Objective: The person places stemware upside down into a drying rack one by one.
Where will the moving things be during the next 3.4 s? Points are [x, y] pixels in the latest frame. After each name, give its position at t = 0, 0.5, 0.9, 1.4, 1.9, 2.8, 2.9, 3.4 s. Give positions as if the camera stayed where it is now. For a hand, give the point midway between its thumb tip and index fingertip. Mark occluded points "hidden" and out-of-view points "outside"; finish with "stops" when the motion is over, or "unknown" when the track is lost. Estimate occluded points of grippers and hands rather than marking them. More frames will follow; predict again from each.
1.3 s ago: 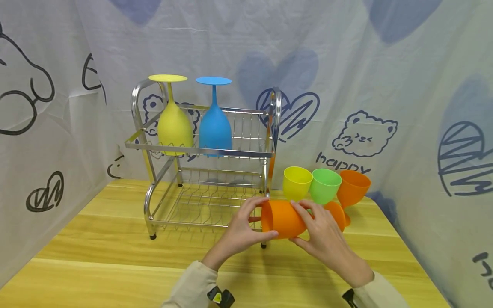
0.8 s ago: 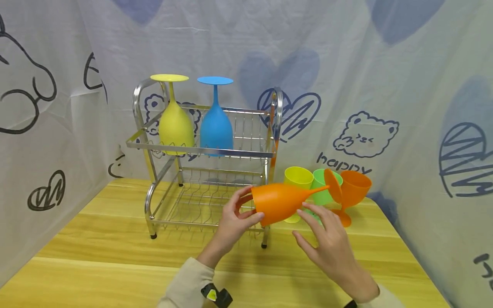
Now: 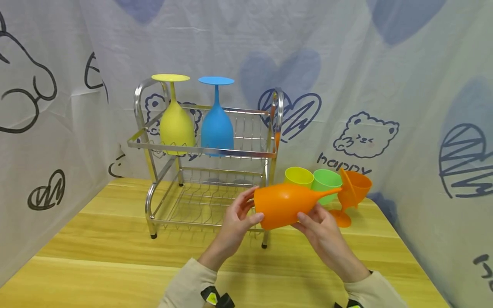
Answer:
orange plastic goblet: [293, 204] [294, 205] [309, 199] [324, 183] [328, 159] [304, 120] [299, 116] [268, 105]
left hand: [259, 197] [258, 197] [204, 170] [144, 135] [141, 130] [147, 132] stops
right hand: [292, 199] [293, 201] [307, 197] [320, 182] [322, 159] [299, 120] [294, 116] [267, 104]

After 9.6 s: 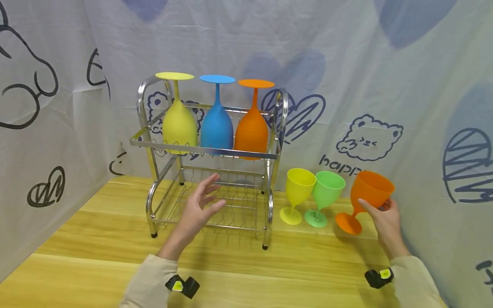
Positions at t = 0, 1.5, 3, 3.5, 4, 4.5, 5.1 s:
orange plastic goblet: [367, 195] [308, 207] [300, 209] [296, 199] [297, 209] [295, 213] [284, 214]
left hand: [221, 186] [266, 197] [276, 201] [263, 194] [264, 200] [235, 198] [149, 185]
right hand: [362, 193] [303, 207] [294, 220] [299, 210] [296, 206] [293, 212] [283, 212]

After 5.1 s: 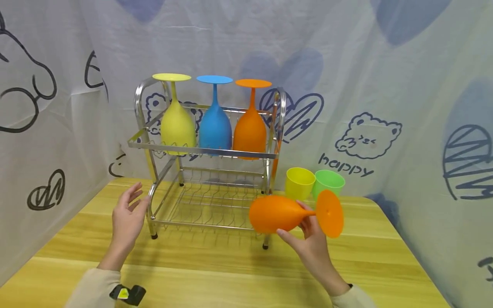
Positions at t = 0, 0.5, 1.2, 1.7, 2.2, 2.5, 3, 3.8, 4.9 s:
orange plastic goblet: [283, 214] [277, 203] [256, 196] [227, 198] [210, 199] [196, 199] [180, 202] stops
left hand: [148, 187] [145, 188] [155, 190] [155, 190] [155, 191] [154, 192] [154, 193] [154, 193] [167, 195]
right hand: [282, 212] [275, 203] [257, 192] [227, 194] [209, 194] [197, 193] [182, 197] [193, 192] [276, 184]

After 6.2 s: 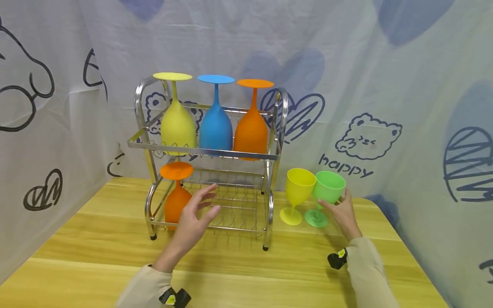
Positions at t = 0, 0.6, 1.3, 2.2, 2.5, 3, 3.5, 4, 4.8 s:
green plastic goblet: [327, 192] [327, 194] [333, 197] [305, 216] [298, 219] [293, 224] [288, 214] [285, 208] [286, 218]
left hand: [218, 194] [222, 192] [227, 193] [257, 207] [266, 212] [270, 217] [260, 210] [255, 206] [241, 208]
right hand: [326, 190] [323, 194] [327, 196] [302, 217] [295, 219] [289, 224] [293, 217] [294, 211] [290, 214]

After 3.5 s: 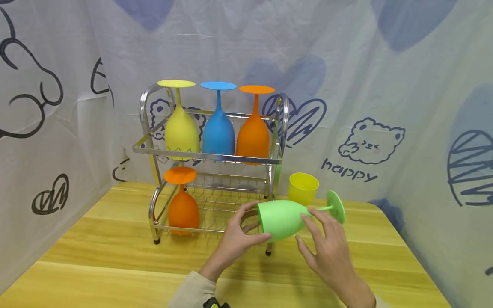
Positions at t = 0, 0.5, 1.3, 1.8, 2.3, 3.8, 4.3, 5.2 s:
green plastic goblet: [290, 218] [287, 212] [289, 222] [282, 221] [268, 216] [225, 207] [216, 209] [214, 211]
left hand: [262, 214] [257, 210] [243, 212] [182, 208] [148, 196] [158, 195] stops
right hand: [295, 221] [296, 215] [292, 218] [283, 218] [269, 213] [225, 200] [217, 201] [223, 200]

